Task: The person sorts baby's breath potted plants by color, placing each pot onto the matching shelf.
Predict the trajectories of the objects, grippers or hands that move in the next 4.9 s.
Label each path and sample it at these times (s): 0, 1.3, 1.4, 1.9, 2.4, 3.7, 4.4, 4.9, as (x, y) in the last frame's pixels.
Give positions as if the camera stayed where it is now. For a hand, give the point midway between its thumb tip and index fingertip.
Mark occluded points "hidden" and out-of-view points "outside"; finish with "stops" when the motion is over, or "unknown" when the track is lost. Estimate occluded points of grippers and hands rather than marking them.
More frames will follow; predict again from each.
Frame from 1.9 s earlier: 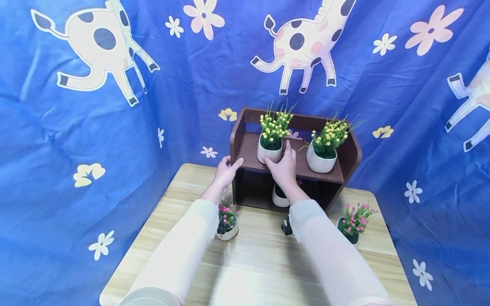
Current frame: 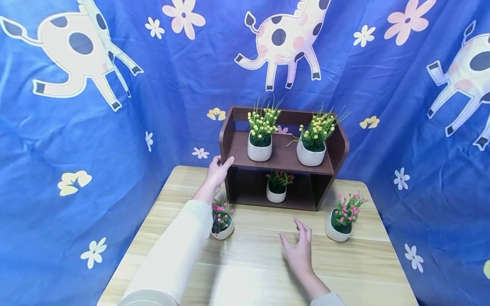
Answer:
pink baby's breath in white pot: (342, 221) (342, 221) (342, 221) (342, 221) (342, 219) (340, 224) (323, 225) (310, 220)
right hand: (276, 228) (334, 244) (335, 242) (334, 233) (332, 229) (329, 233) (311, 234) (299, 230)

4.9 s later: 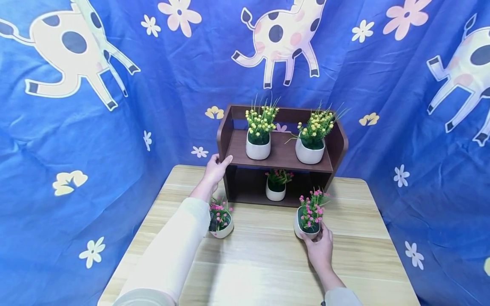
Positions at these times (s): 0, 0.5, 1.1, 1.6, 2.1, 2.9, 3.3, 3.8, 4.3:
pink baby's breath in white pot: (309, 218) (305, 209) (305, 202) (304, 197) (304, 192) (303, 188) stops
right hand: (299, 228) (295, 219) (295, 210) (294, 205) (294, 200) stops

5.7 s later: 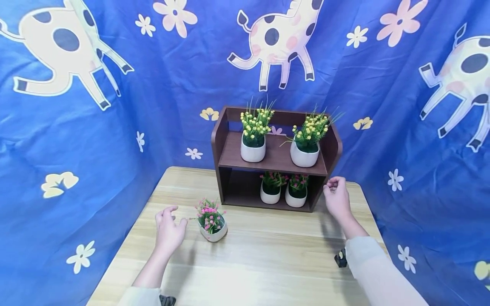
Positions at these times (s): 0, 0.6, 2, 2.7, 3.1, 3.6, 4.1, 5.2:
pink baby's breath in white pot: (212, 223) (212, 223) (215, 216) (221, 217) (224, 217) (233, 215) (240, 209) (242, 196)
left hand: (166, 214) (183, 242) (203, 224) (206, 223) (211, 224) (220, 221) (227, 215) (234, 202)
right hand: (317, 183) (317, 163) stops

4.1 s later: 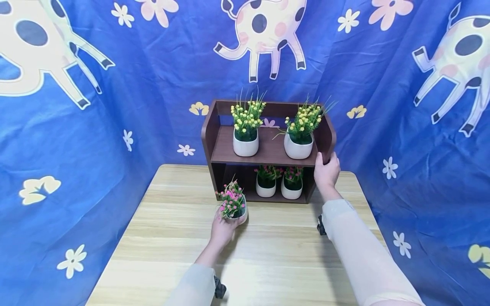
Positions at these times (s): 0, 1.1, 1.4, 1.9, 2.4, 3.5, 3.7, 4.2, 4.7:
pink baby's breath in white pot: (234, 206) (237, 192) (237, 190) (237, 187) (237, 184) (238, 181) stops
left hand: (223, 211) (229, 197) (229, 195) (229, 191) (228, 188) stops

